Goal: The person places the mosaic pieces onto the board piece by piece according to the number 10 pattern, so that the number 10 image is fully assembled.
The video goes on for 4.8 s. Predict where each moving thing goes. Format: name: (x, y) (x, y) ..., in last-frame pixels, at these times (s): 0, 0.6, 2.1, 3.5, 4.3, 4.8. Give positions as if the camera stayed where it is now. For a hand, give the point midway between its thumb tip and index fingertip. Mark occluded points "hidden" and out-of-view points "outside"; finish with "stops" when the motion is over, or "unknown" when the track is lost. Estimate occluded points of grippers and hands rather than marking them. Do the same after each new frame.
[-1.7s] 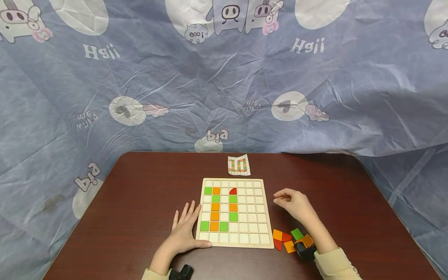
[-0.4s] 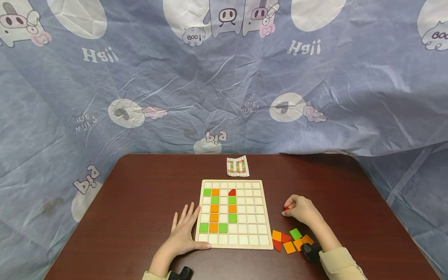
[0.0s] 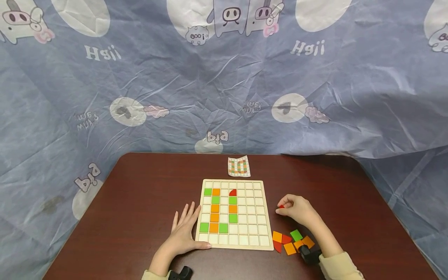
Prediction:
red quarter-circle tile: (281, 207) (258, 212) (233, 228) stops
green square tile: (296, 236) (296, 236) (296, 236) (295, 234) (296, 234) (283, 222)
right hand: (283, 210) (261, 213) (239, 227) (298, 232) (299, 234) (285, 224)

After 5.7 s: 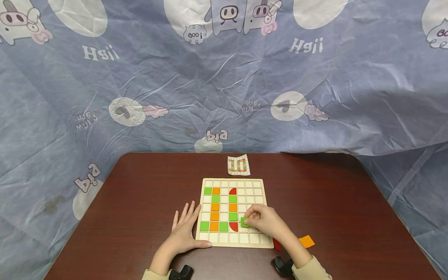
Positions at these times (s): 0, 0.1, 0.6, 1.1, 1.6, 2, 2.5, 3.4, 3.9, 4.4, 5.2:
red quarter-circle tile: (286, 237) (286, 237) (286, 237) (286, 237) (286, 237) (286, 237) (285, 235) (286, 235) (283, 227) (264, 217) (252, 226)
right hand: (250, 221) (249, 223) (249, 226) (252, 220) (276, 211) (282, 227) (286, 237) (289, 239) (285, 231) (266, 218) (257, 226)

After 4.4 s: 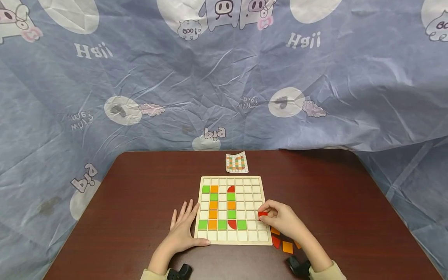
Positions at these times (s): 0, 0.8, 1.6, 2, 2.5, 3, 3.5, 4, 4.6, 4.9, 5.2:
red quarter-circle tile: (262, 215) (250, 224) stops
orange square tile: (275, 231) (275, 231) (275, 231) (275, 231) (275, 229) (277, 229) (275, 223) (262, 209) (251, 213) stops
right hand: (264, 216) (255, 224) (266, 213) (278, 222) (277, 230) (279, 231) (279, 226) (266, 210) (256, 212) stops

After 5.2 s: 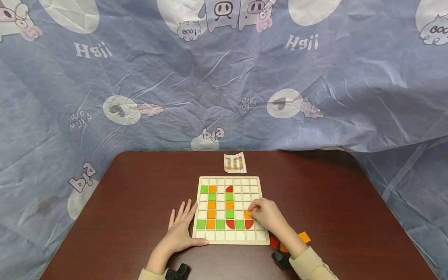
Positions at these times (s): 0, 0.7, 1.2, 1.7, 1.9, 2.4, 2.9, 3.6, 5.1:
orange square tile: (305, 237) (305, 237) (305, 237) (305, 237) (303, 237) (304, 239) (301, 230) (267, 205) (248, 206)
right hand: (254, 214) (283, 212) (301, 227) (306, 235) (306, 238) (307, 241) (305, 232) (272, 205) (254, 204)

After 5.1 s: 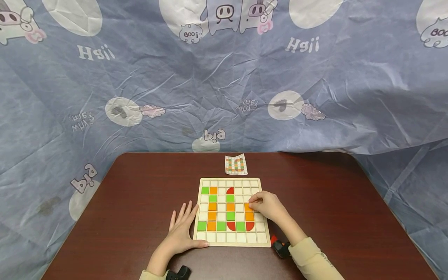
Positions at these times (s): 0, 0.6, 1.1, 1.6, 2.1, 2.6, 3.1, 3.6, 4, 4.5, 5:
orange square tile: (297, 244) (297, 244) (297, 244) (296, 244) (296, 244) (298, 246) (297, 240) (289, 225) (278, 211) (261, 203) (249, 196)
right hand: (255, 205) (273, 206) (289, 229) (298, 248) (298, 248) (299, 250) (298, 244) (290, 227) (280, 211) (266, 202) (255, 196)

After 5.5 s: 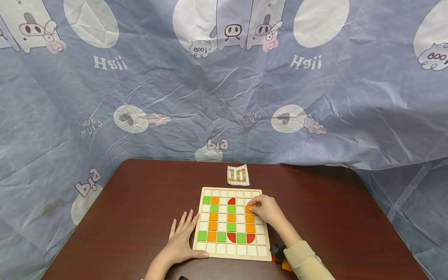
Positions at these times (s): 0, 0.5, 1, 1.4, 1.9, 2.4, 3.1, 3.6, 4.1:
red quarter-circle tile: (274, 257) (274, 257) (274, 257) (274, 257) (274, 257) (275, 254) (276, 255) (278, 251) (268, 218)
right hand: (254, 209) (255, 210) (258, 208) (271, 220) (279, 249) (279, 257) (279, 259) (279, 255) (268, 220)

